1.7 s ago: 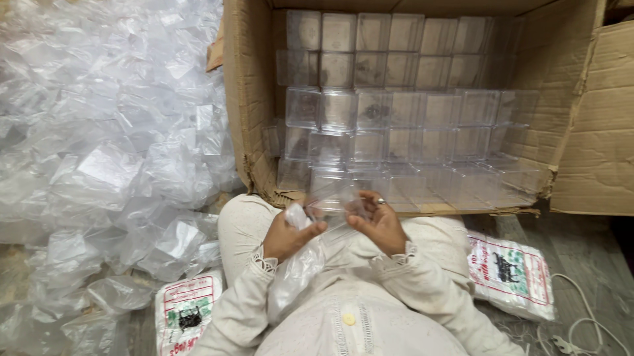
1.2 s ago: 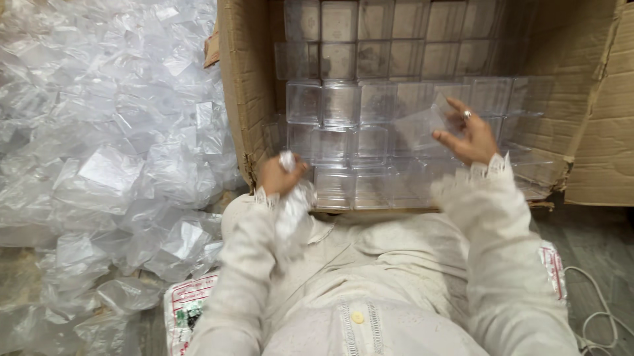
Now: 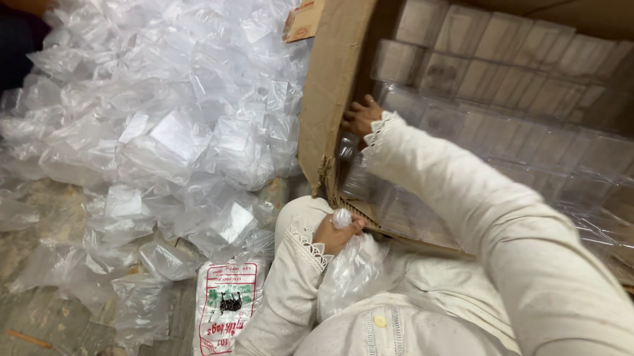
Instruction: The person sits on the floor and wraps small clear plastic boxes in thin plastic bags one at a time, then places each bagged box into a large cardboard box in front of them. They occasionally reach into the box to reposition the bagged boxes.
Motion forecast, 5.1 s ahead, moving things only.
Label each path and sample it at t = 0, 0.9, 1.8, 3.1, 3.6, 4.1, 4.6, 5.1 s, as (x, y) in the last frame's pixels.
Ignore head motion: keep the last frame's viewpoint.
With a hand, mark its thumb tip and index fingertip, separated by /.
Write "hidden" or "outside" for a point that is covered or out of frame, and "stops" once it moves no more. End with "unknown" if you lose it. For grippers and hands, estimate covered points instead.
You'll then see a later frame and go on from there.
bunch of thin plastic bags: (352, 267) (360, 179) (332, 153) (341, 119) (333, 163) (335, 213) (366, 289) (383, 318)
clear plastic lid: hidden (530, 249) (483, 283) hidden (469, 286) (471, 290) (449, 267) (446, 296)
clear plastic box: hidden hidden hidden hidden hidden (338, 150) (411, 256) (423, 283)
left hand: (361, 222)/(362, 223) (357, 136)/(358, 124) (340, 126)/(335, 117) (349, 120)/(337, 111) (350, 124)/(335, 111) (347, 170)/(329, 144) (397, 252)/(388, 223) (425, 319)/(431, 253)
right hand: (362, 141)/(342, 124) (560, 279)/(554, 266) (504, 299)/(508, 294) (476, 299)/(475, 295) (477, 308)/(479, 304) (470, 314)/(474, 295) (428, 280)/(443, 248) (429, 323)/(450, 281)

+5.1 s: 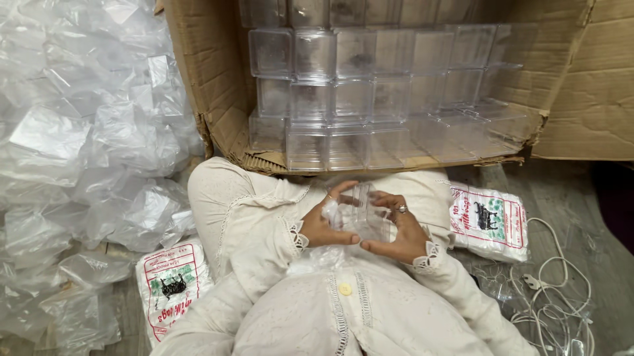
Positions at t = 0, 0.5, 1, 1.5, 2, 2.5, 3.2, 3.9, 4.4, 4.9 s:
bunch of thin plastic bags: (322, 252) (316, 241) (322, 240) (320, 235) (322, 243) (315, 238) (313, 242) (275, 244) (335, 211) (345, 222)
clear plastic lid: (374, 216) (372, 205) (378, 202) (391, 207) (366, 196) (347, 182) (351, 188) hidden hidden hidden
clear plastic box: (352, 211) (350, 197) (355, 197) (353, 193) (348, 194) (338, 179) (339, 186) (413, 152) hidden hidden
left hand: (355, 240)/(354, 183) (347, 218)/(349, 171) (352, 215)/(354, 174) (340, 195)/(353, 157) (361, 224)/(359, 159) (349, 195)/(349, 162) (349, 214)/(340, 157) (305, 201)/(295, 200) (355, 212)/(338, 201) (364, 233)/(354, 206)
right hand: (365, 244)/(376, 202) (359, 232)/(380, 178) (363, 228)/(386, 180) (376, 226)/(395, 183) (358, 224)/(377, 179) (347, 220)/(362, 172) (353, 207)/(362, 162) (395, 170)/(415, 141) (368, 232)/(374, 202) (401, 223)/(415, 183)

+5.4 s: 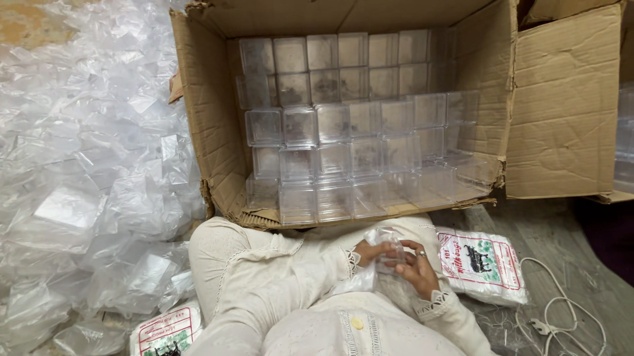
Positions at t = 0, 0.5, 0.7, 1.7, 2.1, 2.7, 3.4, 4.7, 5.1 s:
bunch of thin plastic bags: (359, 275) (310, 278) (304, 289) (295, 310) (294, 269) (289, 277) (290, 226) (298, 268) (265, 282)
clear plastic box: (389, 252) (328, 225) (322, 243) (318, 257) (314, 224) (316, 233) hidden hidden hidden
thin plastic bag: hidden hidden hidden hidden hidden hidden hidden (312, 242) (299, 214)
left hand: (390, 246)/(392, 234) (339, 246)/(328, 205) (332, 265)/(321, 219) (330, 286)/(314, 228) (302, 220)/(306, 202) (300, 237)/(295, 202) (288, 188)/(281, 185) (301, 213)/(302, 226) (265, 200)/(279, 206)
right hand: (397, 268)/(402, 241) (344, 259)/(354, 220) (335, 271)/(344, 225) (333, 291)/(335, 247) (336, 237)/(337, 212) (332, 228)/(321, 215) (295, 228)/(302, 196) (325, 203)/(321, 214) (332, 204)/(333, 200)

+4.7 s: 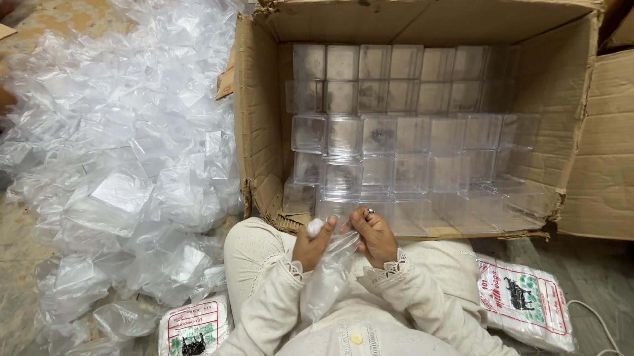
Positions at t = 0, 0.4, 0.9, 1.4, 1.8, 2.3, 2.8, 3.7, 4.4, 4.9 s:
bunch of thin plastic bags: (325, 277) (289, 286) (317, 240) (256, 351) (217, 245) (272, 237) (315, 263) (302, 308) (278, 321) (255, 353)
thin plastic bag: (342, 252) (331, 222) (295, 187) (293, 289) (192, 187) hidden hidden hidden hidden hidden
clear plastic box: hidden hidden (328, 183) (295, 285) (192, 182) hidden hidden hidden hidden hidden
thin plastic bag: hidden hidden hidden hidden hidden hidden (320, 235) (326, 274) (281, 267) (293, 277)
clear plastic box: hidden hidden hidden hidden hidden hidden hidden hidden (283, 265) (296, 276)
left hand: (333, 222)/(333, 235) (298, 204)/(310, 211) (295, 171)/(298, 179) (265, 272)/(265, 284) (192, 181)/(187, 201) (234, 189)/(247, 181) (307, 222)/(302, 221) (301, 245)/(307, 246) (258, 234)/(261, 244) (263, 263)/(260, 275)
right hand: (359, 215)/(353, 225) (366, 216)/(367, 212) (350, 171)/(351, 185) (284, 247)/(285, 255) (281, 254)/(280, 250) (280, 216)/(275, 194) (328, 211)/(324, 217) (357, 244)/(356, 243) (307, 242)/(308, 245) (276, 239)/(276, 234)

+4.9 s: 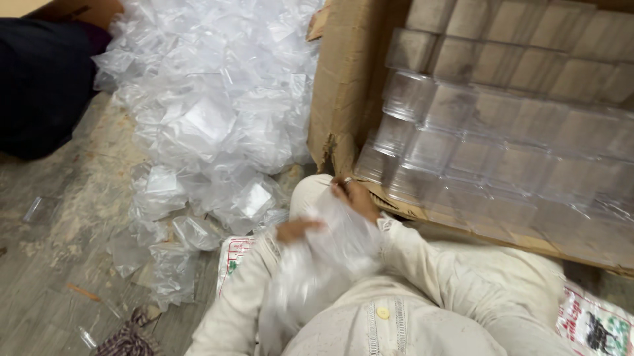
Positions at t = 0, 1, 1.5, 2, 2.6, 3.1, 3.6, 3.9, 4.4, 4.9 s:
bunch of thin plastic bags: (292, 292) (354, 228) (369, 266) (388, 192) (313, 272) (268, 160) (325, 187) (358, 223) (373, 268) (402, 242)
thin plastic bag: hidden (360, 193) (386, 244) (406, 159) (326, 223) (237, 98) hidden hidden hidden hidden
clear plastic box: hidden hidden hidden (412, 148) (328, 222) (233, 92) hidden hidden hidden hidden
thin plastic bag: hidden hidden hidden hidden hidden hidden hidden (363, 198) (393, 255) (423, 210)
left hand: (315, 215)/(309, 225) (349, 165)/(346, 154) (383, 209)/(379, 221) (401, 123)/(397, 129) (318, 209)/(314, 222) (239, 100)/(239, 121) (294, 134)/(303, 129) (352, 174)/(350, 173) (374, 225)/(380, 234) (401, 181)/(399, 185)
right hand: (335, 198)/(336, 193) (372, 171)/(367, 166) (414, 213)/(408, 218) (435, 141)/(440, 132) (343, 218)/(343, 221) (330, 192)/(330, 185) (345, 168)/(347, 148) (376, 172)/(372, 174) (425, 241)/(420, 240) (455, 202)/(450, 208)

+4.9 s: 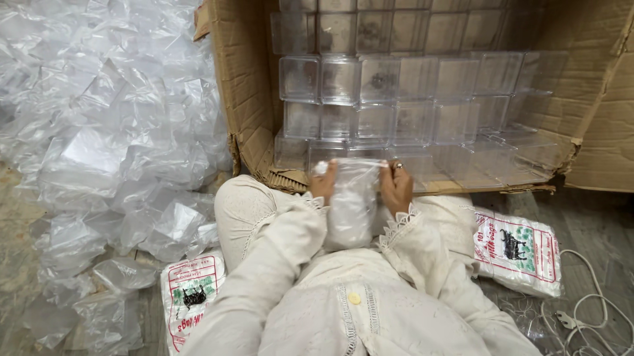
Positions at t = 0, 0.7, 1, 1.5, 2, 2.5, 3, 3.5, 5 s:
bunch of thin plastic bags: (349, 218) (270, 294) (188, 181) (236, 172) (301, 218) (333, 236) (354, 182) (280, 243) (277, 192)
thin plastic bag: (357, 183) (292, 236) (137, 110) (151, 133) (151, 133) (151, 133) (151, 133) (151, 133) hidden
clear plastic box: (359, 173) (294, 238) (132, 106) (151, 131) (151, 131) (151, 131) (151, 131) (151, 131) hidden
thin plastic bag: hidden hidden hidden hidden (304, 188) (340, 206) (355, 134) (279, 198) hidden
clear plastic box: hidden hidden hidden hidden hidden hidden (361, 126) (283, 193) hidden
left hand: (332, 161)/(332, 165) (270, 236)/(274, 239) (125, 106)/(138, 109) (183, 128)/(203, 118) (289, 166)/(282, 173) (323, 187)/(329, 192) (341, 149)/(343, 149) (264, 192)/(264, 189) (261, 151)/(256, 136)
right hand: (382, 167)/(380, 174) (263, 204)/(266, 202) (282, 192)/(282, 187) (271, 170)/(269, 150) (317, 162)/(314, 170) (354, 180)/(352, 185) (388, 116)/(391, 114) (310, 177)/(315, 194) (281, 169)/(277, 154)

